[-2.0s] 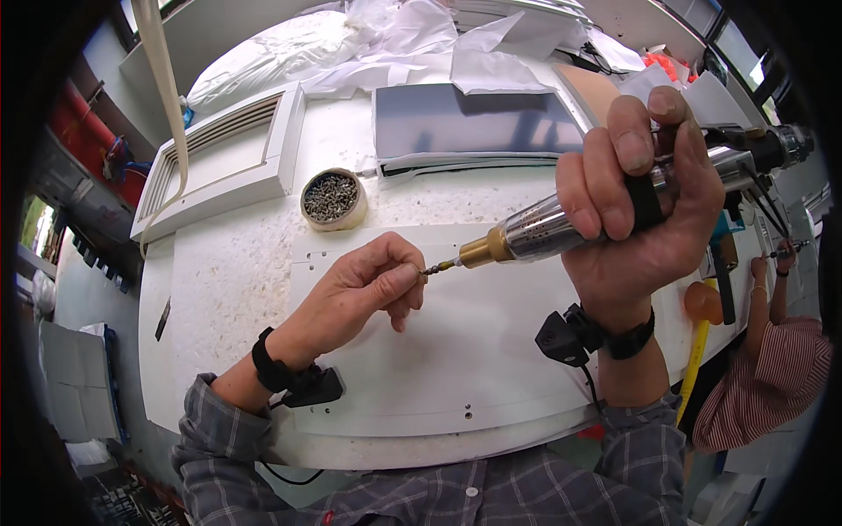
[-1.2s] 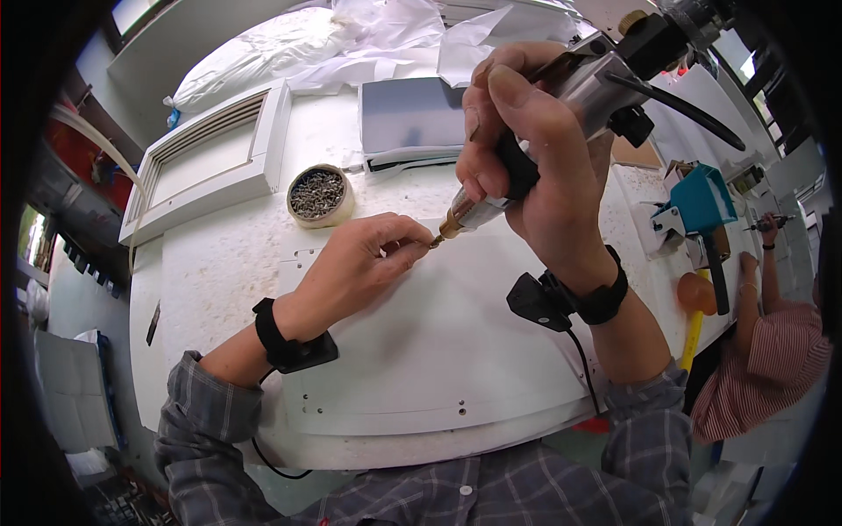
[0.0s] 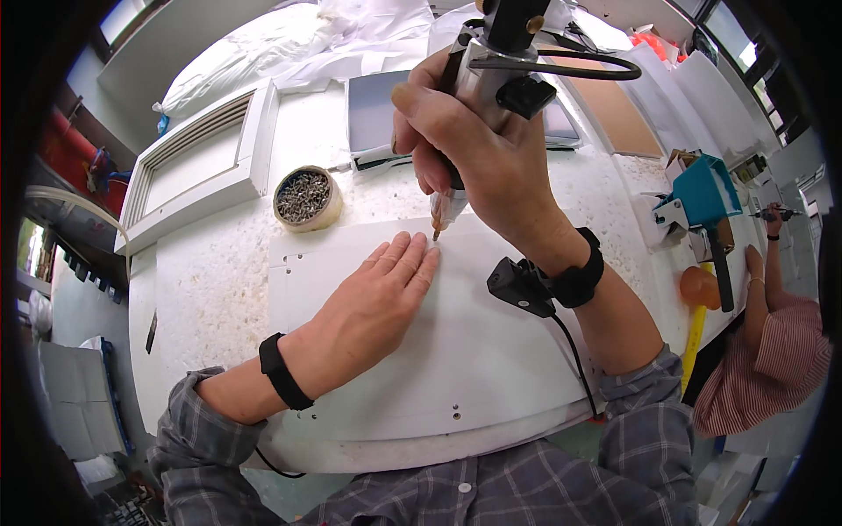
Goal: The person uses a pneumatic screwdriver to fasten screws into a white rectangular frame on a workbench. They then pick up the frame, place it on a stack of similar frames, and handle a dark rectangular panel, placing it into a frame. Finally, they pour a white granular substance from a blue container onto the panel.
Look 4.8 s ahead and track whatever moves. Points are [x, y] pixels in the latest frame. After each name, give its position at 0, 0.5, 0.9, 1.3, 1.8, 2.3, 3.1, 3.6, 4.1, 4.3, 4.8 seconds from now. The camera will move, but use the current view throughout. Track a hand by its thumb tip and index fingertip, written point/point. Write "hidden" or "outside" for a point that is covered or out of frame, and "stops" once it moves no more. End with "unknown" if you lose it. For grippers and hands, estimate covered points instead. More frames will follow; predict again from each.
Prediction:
silver pneumatic screwdriver: [476, 105] [453, 104] [642, 167] [743, 298] [745, 305] [724, 301] [744, 321] [735, 305] [732, 315] [730, 316] [739, 333]
small metal screw: hidden hidden hidden hidden hidden hidden [484, 272] [501, 282] [509, 300] [513, 305] [598, 359]
left hand: [395, 297]/[428, 248] [390, 297]/[427, 249] [303, 202]/[308, 183] [300, 177]/[301, 173] [306, 172]/[302, 167] [286, 167]/[285, 164] [497, 283]/[494, 282] [514, 293]/[509, 288] [521, 314]/[517, 309] [527, 319]/[523, 313] [579, 356]/[583, 349]
right hand: [401, 96]/[406, 115] [385, 118]/[398, 131] [623, 107]/[590, 114] [759, 256]/[738, 219] [747, 276]/[734, 251] [737, 271]/[722, 247] [757, 296]/[749, 271] [751, 271]/[743, 254] [761, 279]/[751, 258] [760, 279]/[750, 258] [728, 315]/[716, 300]

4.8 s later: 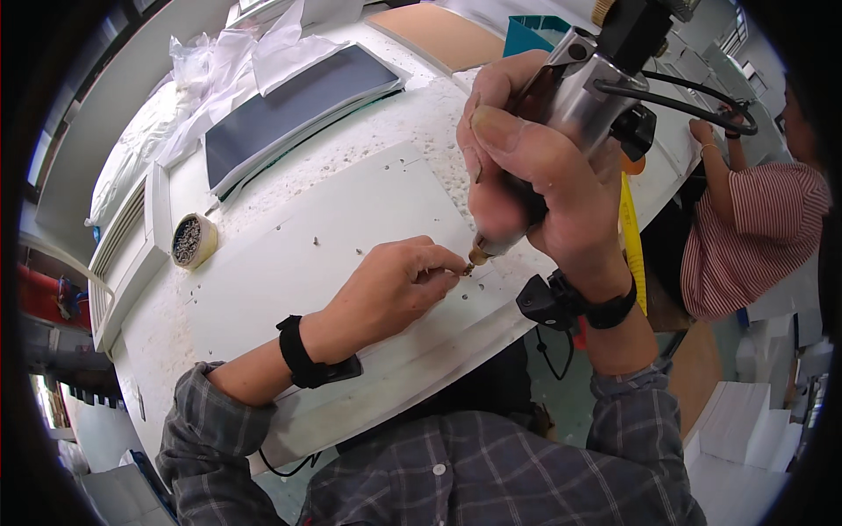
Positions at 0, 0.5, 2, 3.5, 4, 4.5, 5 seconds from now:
silver pneumatic screwdriver: [559, 138] [557, 160] [600, 139] [494, 81] [467, 93] [471, 99] [534, 97]
small metal screw: [359, 251] [359, 251] [394, 252] [435, 211] [436, 215] stops
left hand: [452, 277]/[461, 270] [450, 281]/[467, 272] [385, 252]/[387, 248] [414, 234]/[424, 213] [412, 233]/[428, 211] [346, 215]/[354, 202] [317, 240]/[309, 235]
right hand: [492, 121]/[484, 120] [479, 166]/[481, 149] [609, 67]/[556, 41] [434, 63]/[431, 77] [403, 85]/[414, 102] [378, 109]/[393, 118] [495, 60]/[467, 63]

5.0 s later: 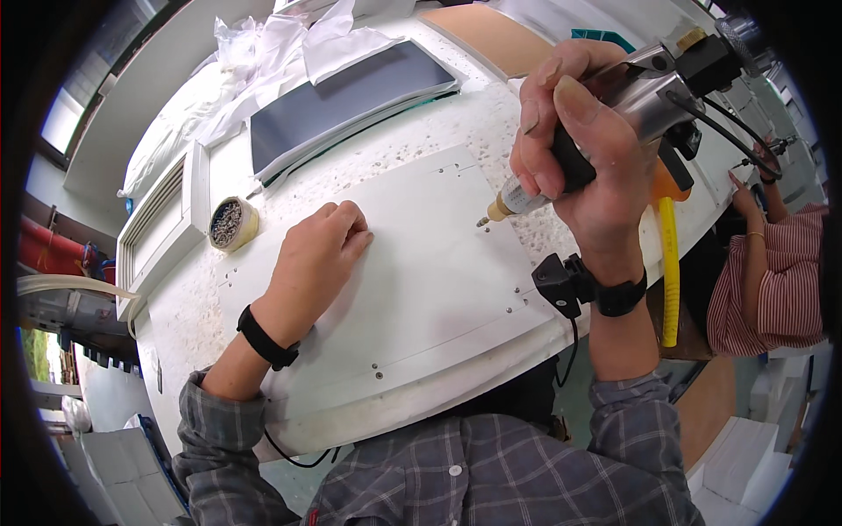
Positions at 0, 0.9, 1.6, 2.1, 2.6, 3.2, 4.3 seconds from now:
silver pneumatic screwdriver: [612, 129] [606, 137] [587, 136] [567, 88] [500, 51] [480, 56] [183, 359]
small metal screw: hidden [404, 229] [414, 238] [426, 201] [456, 170] [459, 178] hidden
left hand: [363, 236]/[355, 230] [395, 231]/[401, 232] [401, 233]/[407, 230] [420, 207]/[421, 199] [439, 182]/[449, 165] [430, 180]/[440, 161] [303, 452]/[303, 438]
right hand: [579, 86]/[547, 82] [640, 82]/[601, 60] [619, 83]/[581, 67] [576, 31]/[533, 26] [451, 22]/[458, 36] [428, 36]/[441, 53] [194, 367]/[178, 357]

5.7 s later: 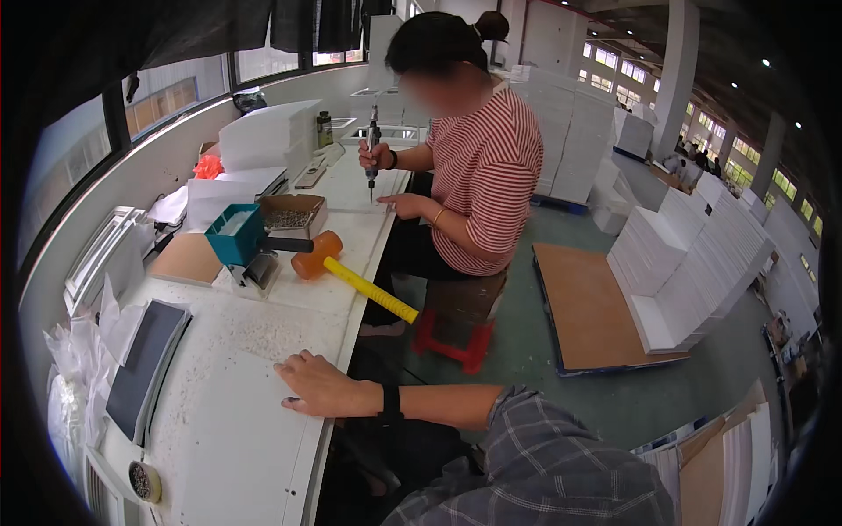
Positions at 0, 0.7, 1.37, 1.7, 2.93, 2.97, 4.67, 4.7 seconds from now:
white framed mirror panel: [237, 447] [341, 419] [571, 370] [578, 368] [660, 312] [662, 310] [657, 324] [656, 323]
left hand: outside outside/[219, 525] [487, 362]/[484, 371] [501, 334]/[511, 358] [652, 304]/[647, 312] [652, 304]/[647, 313] [642, 322]/[637, 325] [641, 322]/[637, 325]
right hand: [289, 402]/[285, 370] [394, 412]/[401, 392] [627, 389]/[626, 384] [640, 367]/[648, 359] [689, 353]/[679, 359] [688, 349]/[683, 355] [668, 352]/[663, 355] [668, 352]/[663, 354]

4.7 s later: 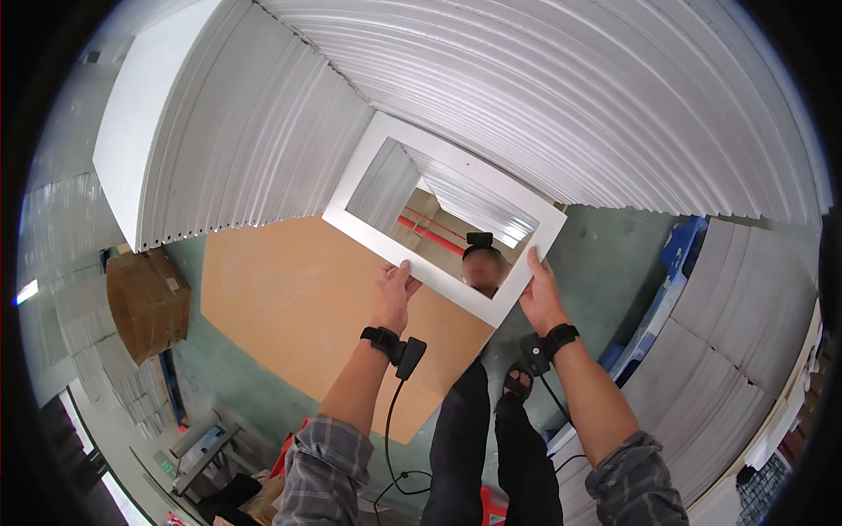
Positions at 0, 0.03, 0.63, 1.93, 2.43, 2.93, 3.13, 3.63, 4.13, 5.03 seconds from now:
small white foam sheet: [768, 395] [768, 395] [768, 395] [768, 395] [761, 389] [791, 413] [720, 447] [543, 398] [476, 244] [416, 202]
right hand: [535, 249]/[527, 248] [534, 247]/[526, 247] [507, 248]/[532, 240] outside outside outside unknown

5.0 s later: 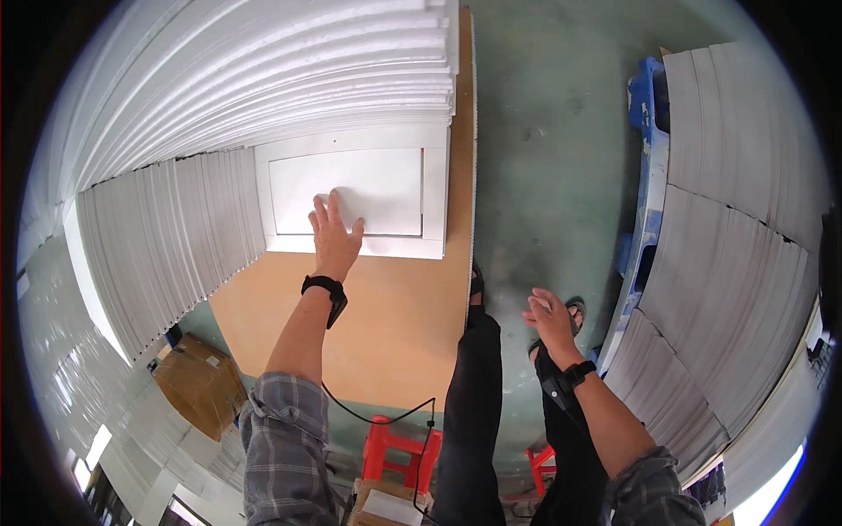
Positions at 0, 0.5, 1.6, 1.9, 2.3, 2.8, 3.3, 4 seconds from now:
small white foam sheet: [349, 192] [330, 183] [330, 183] [330, 183] [330, 183] [330, 183] hidden hidden
large white foam sheet: [777, 444] [777, 444] hidden hidden [670, 364] [421, 244] [358, 199] [366, 186]
left hand: [358, 222]/[330, 191] [684, 426]/[707, 376] unknown
right hand: [532, 299]/[533, 291] [637, 459]/[638, 441] unknown

